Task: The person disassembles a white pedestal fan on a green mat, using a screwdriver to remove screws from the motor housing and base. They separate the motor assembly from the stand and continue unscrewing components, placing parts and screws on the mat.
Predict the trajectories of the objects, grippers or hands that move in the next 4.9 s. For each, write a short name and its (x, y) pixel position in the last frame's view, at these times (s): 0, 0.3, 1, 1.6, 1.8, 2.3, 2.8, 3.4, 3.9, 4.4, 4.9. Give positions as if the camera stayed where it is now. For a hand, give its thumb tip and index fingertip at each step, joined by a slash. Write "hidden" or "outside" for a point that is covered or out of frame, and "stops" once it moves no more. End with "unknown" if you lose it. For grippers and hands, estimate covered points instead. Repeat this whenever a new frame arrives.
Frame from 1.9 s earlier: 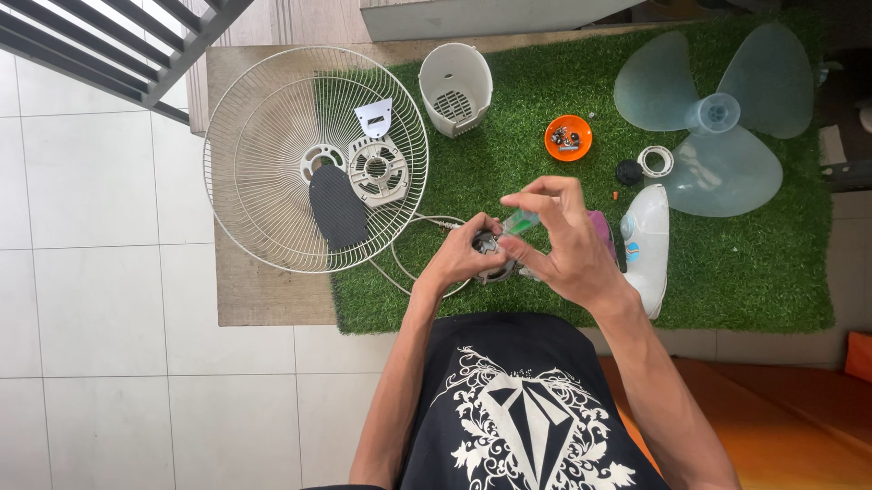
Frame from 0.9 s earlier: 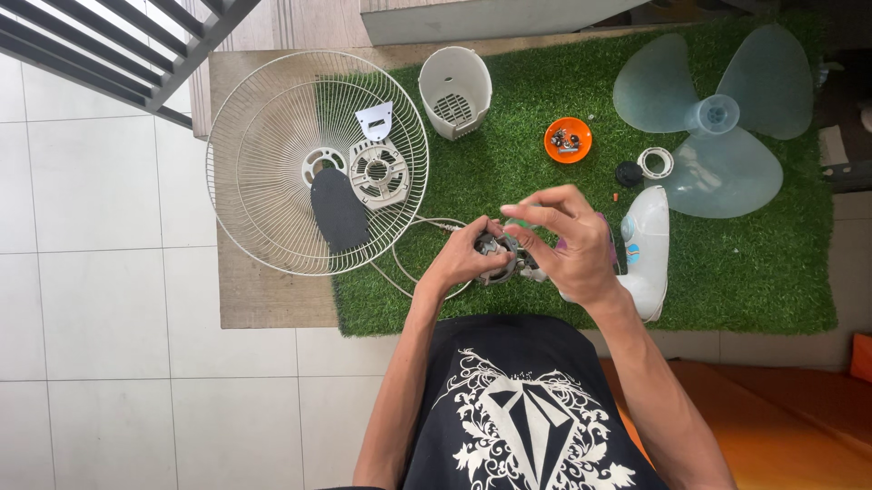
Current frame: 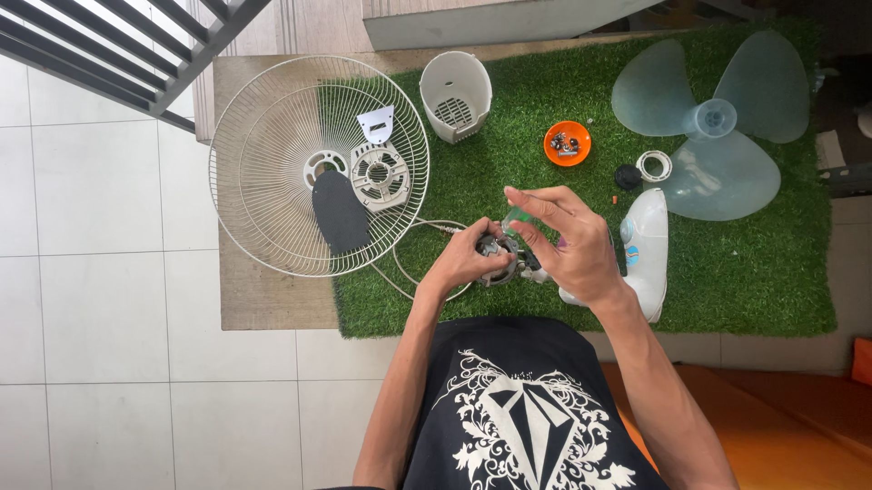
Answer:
right hand: (512, 234)/(511, 196) (502, 236)/(503, 208) (508, 235)/(507, 202) (500, 241)/(504, 211) (513, 234)/(509, 201) (509, 238)/(506, 191) (507, 237)/(500, 191) (511, 235)/(507, 202) (510, 239)/(507, 207) (502, 233)/(509, 192) (511, 226)/(518, 174)

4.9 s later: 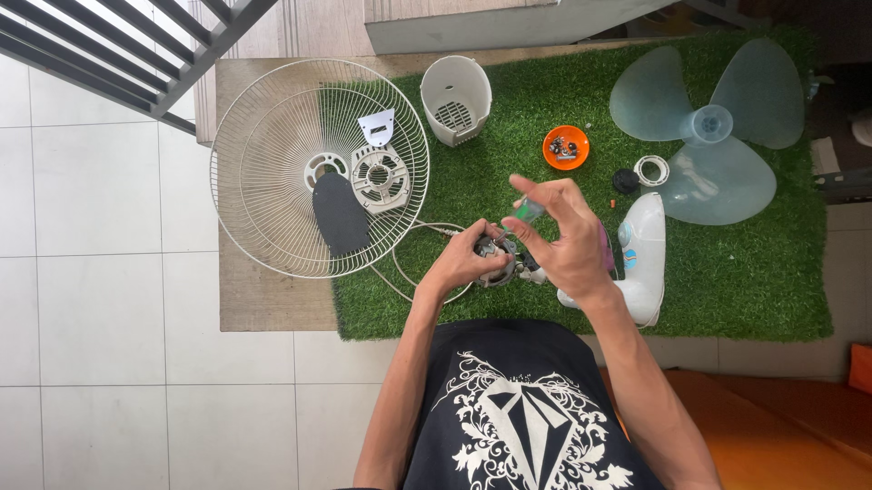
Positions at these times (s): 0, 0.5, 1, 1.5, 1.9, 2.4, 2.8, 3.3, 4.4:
green-handled screwdriver: (526, 214) (558, 197) (575, 188) hidden hidden hidden (561, 192) (574, 213) (591, 227)
grey metal fan motor assembly: (493, 260) (492, 261) (483, 259) (468, 290) (471, 294) (474, 295) (469, 292) (466, 274) (506, 237)
left hand: (508, 260)/(495, 241) (506, 259)/(496, 242) (494, 261)/(487, 244) (460, 310)/(458, 290) (467, 303)/(452, 270) (479, 310)/(463, 271) (476, 302)/(462, 265) (462, 256)/(451, 244) (512, 246)/(503, 206)
right hand: (509, 226)/(517, 176) (572, 186)/(577, 147) (566, 180)/(566, 161) (491, 249)/(493, 235) (491, 244)/(496, 239) (490, 244)/(497, 239) (542, 188)/(547, 188) (549, 206)/(549, 202) (558, 212)/(576, 233)

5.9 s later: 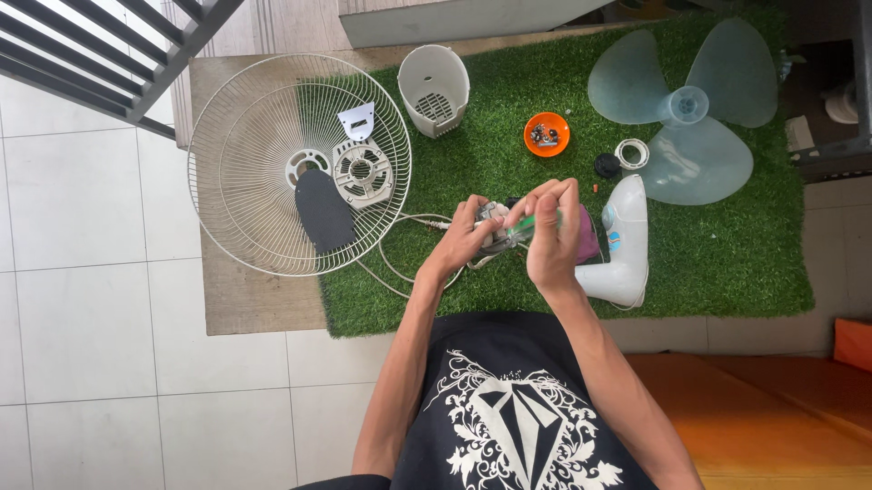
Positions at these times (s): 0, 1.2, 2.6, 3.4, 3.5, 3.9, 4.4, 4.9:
green-handled screwdriver: (529, 223) (516, 217) (511, 218) (515, 220) (517, 220) (511, 230) stops
right hand: (550, 202)/(540, 206) (523, 209)/(528, 182) (504, 213)/(504, 181) (536, 228)/(521, 207) (525, 228)/(530, 207) (508, 209)/(530, 204) (524, 247)/(508, 224) (505, 220)/(538, 216)

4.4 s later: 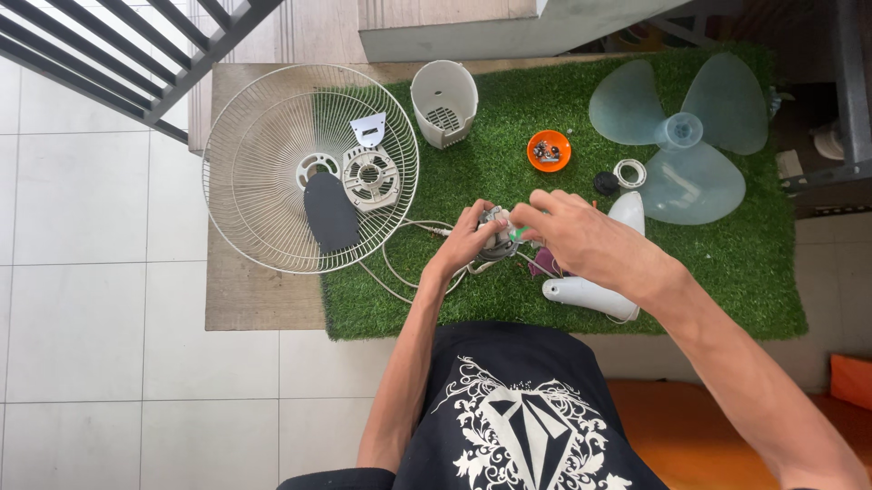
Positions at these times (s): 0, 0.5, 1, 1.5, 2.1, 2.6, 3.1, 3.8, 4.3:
green-handled screwdriver: (519, 233) (524, 231) (515, 231) (518, 221) (531, 210) (521, 216) (530, 224) (537, 240) (533, 255)
right hand: (533, 246)/(518, 224) (516, 220)/(546, 219) (522, 246)/(523, 225) (515, 217)/(528, 191) (529, 217)/(527, 198) (517, 203)/(530, 193) (546, 200)/(533, 200) (534, 231)/(566, 227) (557, 263)/(541, 244)

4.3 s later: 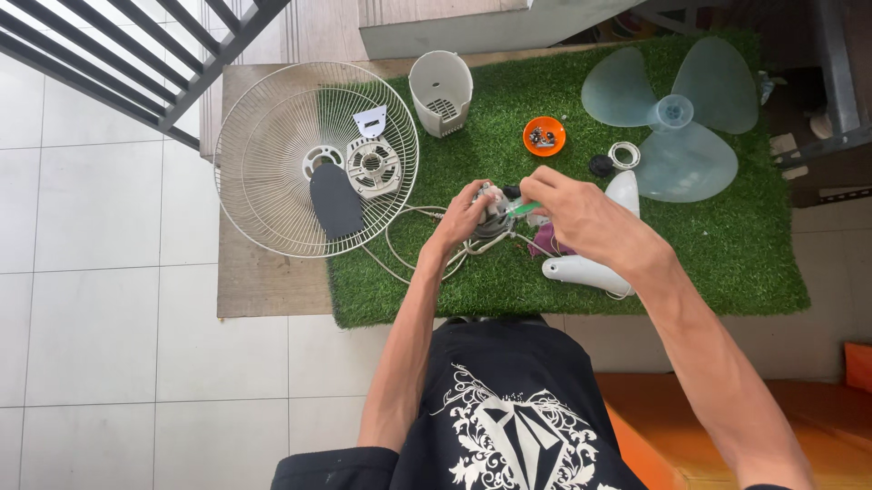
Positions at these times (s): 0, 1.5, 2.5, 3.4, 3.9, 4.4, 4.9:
green-handled screwdriver: (522, 210) (509, 175) (520, 175) (504, 175) (530, 177) (516, 162) (518, 168)
right hand: (545, 216)/(529, 199) (504, 176)/(521, 161) (513, 157)/(523, 157) (514, 158)/(507, 165) (560, 159)/(537, 169) (505, 155)/(520, 152) (520, 169)/(522, 133)

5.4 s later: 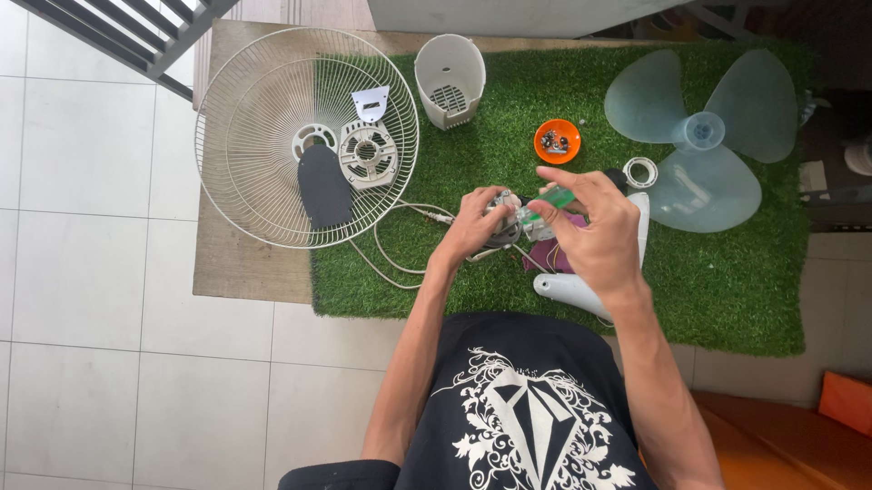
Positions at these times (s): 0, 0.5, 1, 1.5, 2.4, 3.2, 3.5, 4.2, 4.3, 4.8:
green-handled screwdriver: (542, 206) (546, 211) (536, 228) (553, 211) (542, 199) (540, 203) (542, 212) (537, 212) (538, 209) (533, 205)
right hand: (534, 206)/(544, 169) (538, 211)/(545, 192) (558, 187)/(562, 225) (595, 193)/(565, 198) (548, 198)/(553, 170) (522, 205)/(545, 179) (532, 225)/(555, 146) (534, 227)/(550, 156) (539, 221)/(550, 163) (528, 213)/(537, 176)

